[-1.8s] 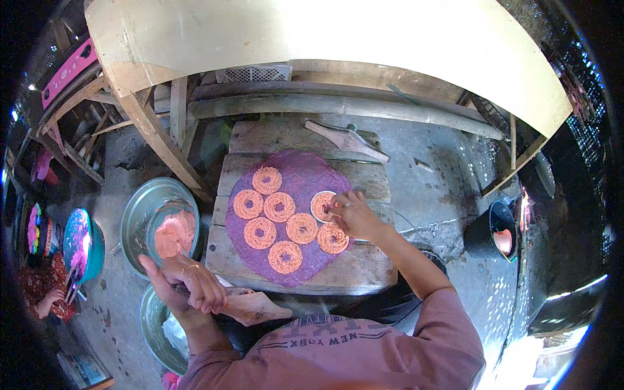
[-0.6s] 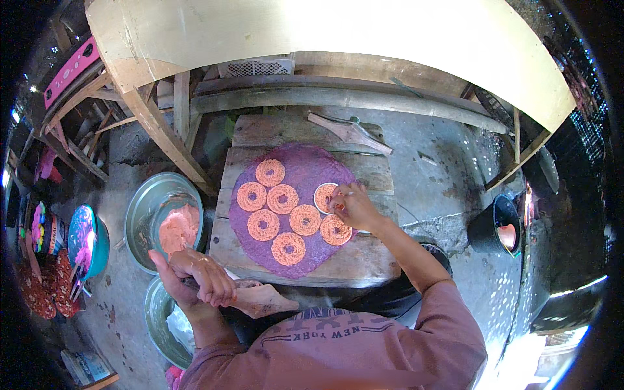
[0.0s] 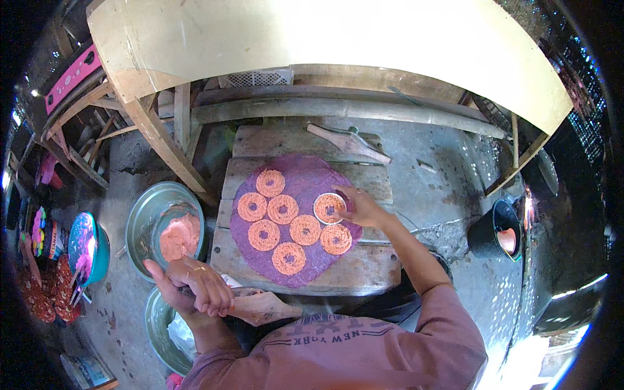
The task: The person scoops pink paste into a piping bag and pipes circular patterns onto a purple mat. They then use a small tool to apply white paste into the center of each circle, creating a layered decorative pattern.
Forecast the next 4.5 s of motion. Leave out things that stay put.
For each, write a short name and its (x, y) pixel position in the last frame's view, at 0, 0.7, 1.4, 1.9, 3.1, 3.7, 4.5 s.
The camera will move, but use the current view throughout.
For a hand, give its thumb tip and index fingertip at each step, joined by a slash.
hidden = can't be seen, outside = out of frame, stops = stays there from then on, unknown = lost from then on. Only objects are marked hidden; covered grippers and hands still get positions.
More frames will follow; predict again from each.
white ring mold: (330, 208) (330, 203) (300, 188) stops
pale wooden press plunger with white piston: (259, 309) (254, 310) (265, 225) (295, 162) (319, 154) (335, 151) (336, 148)
brown wooden press barrel with white nozzle: (242, 291) (236, 293) (272, 208) (287, 174) (308, 162) (324, 158) (324, 154)
left hand: (139, 260)/(195, 306) (134, 265)/(192, 307) (141, 164)/(173, 189) (223, 146)/(241, 144) (275, 153)/(289, 166) (296, 188)/(297, 187) (292, 195)/(302, 189)
right hand: (341, 207)/(340, 197) (344, 195)/(347, 195) (312, 183)/(307, 194) (313, 156)/(332, 183) (341, 158)/(341, 187) (356, 161)/(346, 184) (359, 159)/(351, 182)

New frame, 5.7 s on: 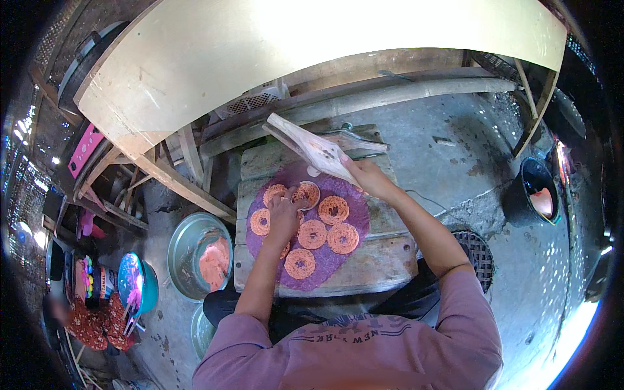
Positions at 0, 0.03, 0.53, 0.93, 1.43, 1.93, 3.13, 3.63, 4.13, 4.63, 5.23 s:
pale wooden press plunger with white piston: (320, 152) (320, 152) (319, 153) (272, 191) (282, 261) (221, 245) (162, 301) (161, 298) (158, 283) (186, 240) (181, 233)
brown wooden press barrel with white nozzle: (311, 162) (312, 162) (309, 162) (283, 208) (251, 254) hidden (154, 266) (157, 263) (166, 241) (234, 204) (242, 196)
pink-stained flat spatula: hidden hidden hidden hidden hidden hidden (234, 231) (237, 250) (218, 201) (268, 192) (272, 186)
left hand: (295, 212)/(304, 202) (295, 210)/(303, 201) (280, 201)/(275, 191) (289, 211)/(280, 193) (307, 274)/(309, 263) (246, 284)/(252, 270) (156, 263)/(149, 263) (158, 259)/(153, 260) (167, 238)/(161, 239) (239, 202)/(227, 201) (246, 195)/(235, 193)
right hand: (343, 157)/(349, 181) (343, 156)/(349, 180) (342, 158)/(347, 184) (281, 249)/(280, 240) (310, 249)/(320, 243) (188, 325)/(170, 306) (226, 257)/(227, 254) (226, 253)/(227, 251) (202, 203)/(206, 203) (270, 206)/(242, 194) (286, 198)/(259, 184)

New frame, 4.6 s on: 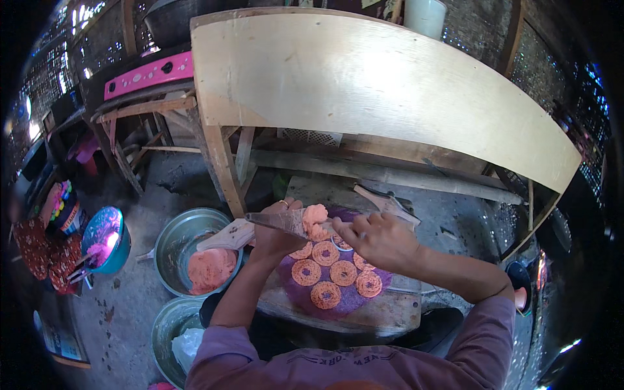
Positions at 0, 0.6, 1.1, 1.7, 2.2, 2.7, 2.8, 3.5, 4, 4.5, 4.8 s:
pale wooden press plunger with white piston: (232, 235) (240, 226) (230, 231) (184, 245) (161, 251) (394, 231) (399, 227) (383, 209) (367, 204) (350, 204) (358, 200)
brown wooden press barrel with white nozzle: (302, 223) (319, 220) (289, 190) (220, 199) (133, 221) (296, 241) (324, 251) (354, 225) (355, 222) (344, 219) (351, 215)
pink-stained flat spatula: (329, 225) (332, 222) (301, 184) (238, 225) (221, 240) (229, 244) stops
left hand: (307, 223)/(299, 217) (321, 220)/(314, 214) (298, 194)/(288, 187) (233, 203)/(222, 199) (147, 226)/(143, 209) (301, 254)/(293, 233) (326, 270)/(322, 244) (364, 238)/(371, 213) (307, 173)/(323, 170) (299, 170)/(310, 172) (299, 169)/(309, 170)
right hand: (360, 238)/(340, 218) (378, 235)/(362, 216) (334, 230)/(332, 200) (273, 248)/(264, 231) (229, 230)/(223, 227) (396, 224)/(372, 230) (393, 232)/(389, 220) (411, 226)/(384, 247) (384, 205)/(382, 232) (368, 208)/(363, 223) (380, 192)/(364, 209)

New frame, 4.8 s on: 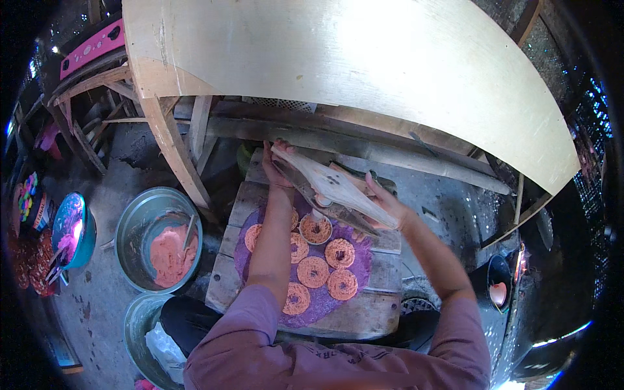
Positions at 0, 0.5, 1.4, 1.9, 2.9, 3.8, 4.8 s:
white ring mold: (316, 228) (316, 228) (317, 215) (306, 199) stops
pale wooden press plunger with white piston: (333, 185) (311, 163) (214, 327) (228, 314) (309, 163) (303, 168) (212, 328)
brown wooden press barrel with white nozzle: (324, 204) (309, 187) hidden hidden (303, 181) (294, 178) hidden
left hand: (262, 143)/(274, 145) (241, 150)/(247, 146) (71, 273)/(98, 316) (86, 248)/(113, 288) (244, 133)/(259, 130) (244, 129)/(256, 132) (91, 333)/(167, 342)
right hand: (362, 180)/(341, 196) (331, 222)/(321, 220) (316, 233)/(321, 190) (311, 207)/(308, 178) (334, 166)/(333, 177) (327, 180)/(332, 184) (310, 204)/(308, 179)

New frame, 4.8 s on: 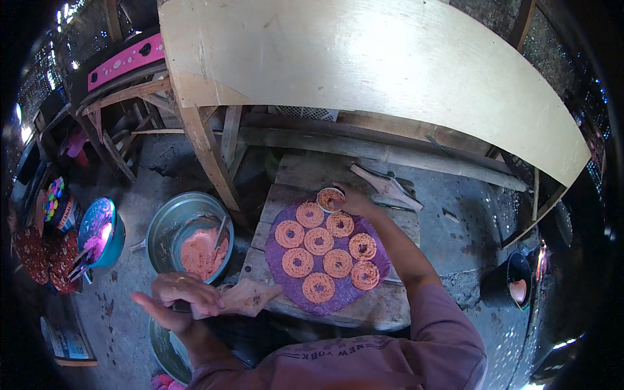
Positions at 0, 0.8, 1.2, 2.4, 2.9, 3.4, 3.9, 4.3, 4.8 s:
white ring mold: (331, 199) (365, 206) (365, 220) stops
pale wooden press plunger with white piston: (246, 296) (250, 289) (263, 284) (376, 193) (363, 198) (333, 209) (239, 306) (243, 297) (259, 168)
brown wooden press barrel with white nozzle: hidden (214, 291) hidden (368, 206) (354, 207) hidden hidden hidden (266, 179)
left hand: (127, 297)/(201, 311) (161, 302)/(226, 290) (141, 251)/(209, 272) (321, 164)/(337, 166) (312, 158)/(327, 164) (240, 138)/(259, 162) (117, 261)/(159, 294) (120, 266)/(158, 291) (203, 202)/(215, 188)
right hand: (334, 204)/(332, 182) (365, 219)/(368, 186) (369, 224)/(370, 196) (400, 193)/(405, 217) (388, 198)/(393, 224) (381, 215)/(375, 199) (376, 218)/(369, 205) (372, 220)/(365, 207) (392, 201)/(400, 186)

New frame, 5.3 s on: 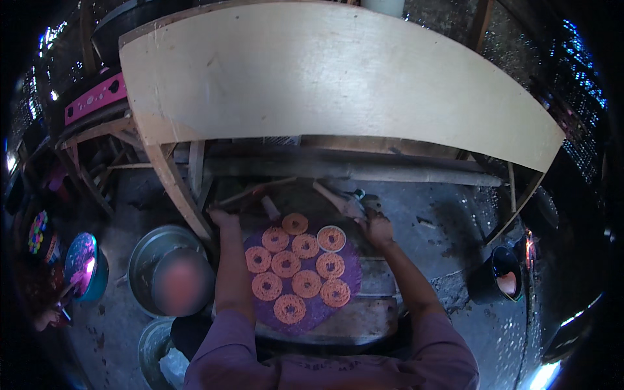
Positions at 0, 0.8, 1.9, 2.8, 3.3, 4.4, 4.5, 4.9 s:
pale wooden press plunger with green collar: (346, 206) (261, 360) hidden outside hidden (137, 275) (147, 261) (163, 257)
dark wooden press barrel with white residue: (360, 199) (269, 345) hidden outside outside (198, 247) (214, 245) (201, 219)
white-stained flat spatula: hidden hidden (183, 389) (198, 380) outside (237, 253) (250, 248) (275, 217)
left hand: (205, 206)/(214, 196) (287, 359)/(283, 360) unknown
right hand: (357, 221)/(369, 209) (259, 315)/(260, 312) (175, 387)/(177, 382) (210, 381)/(211, 381) outside (321, 269)/(285, 248) (323, 266)/(296, 245) (343, 257)/(320, 227)

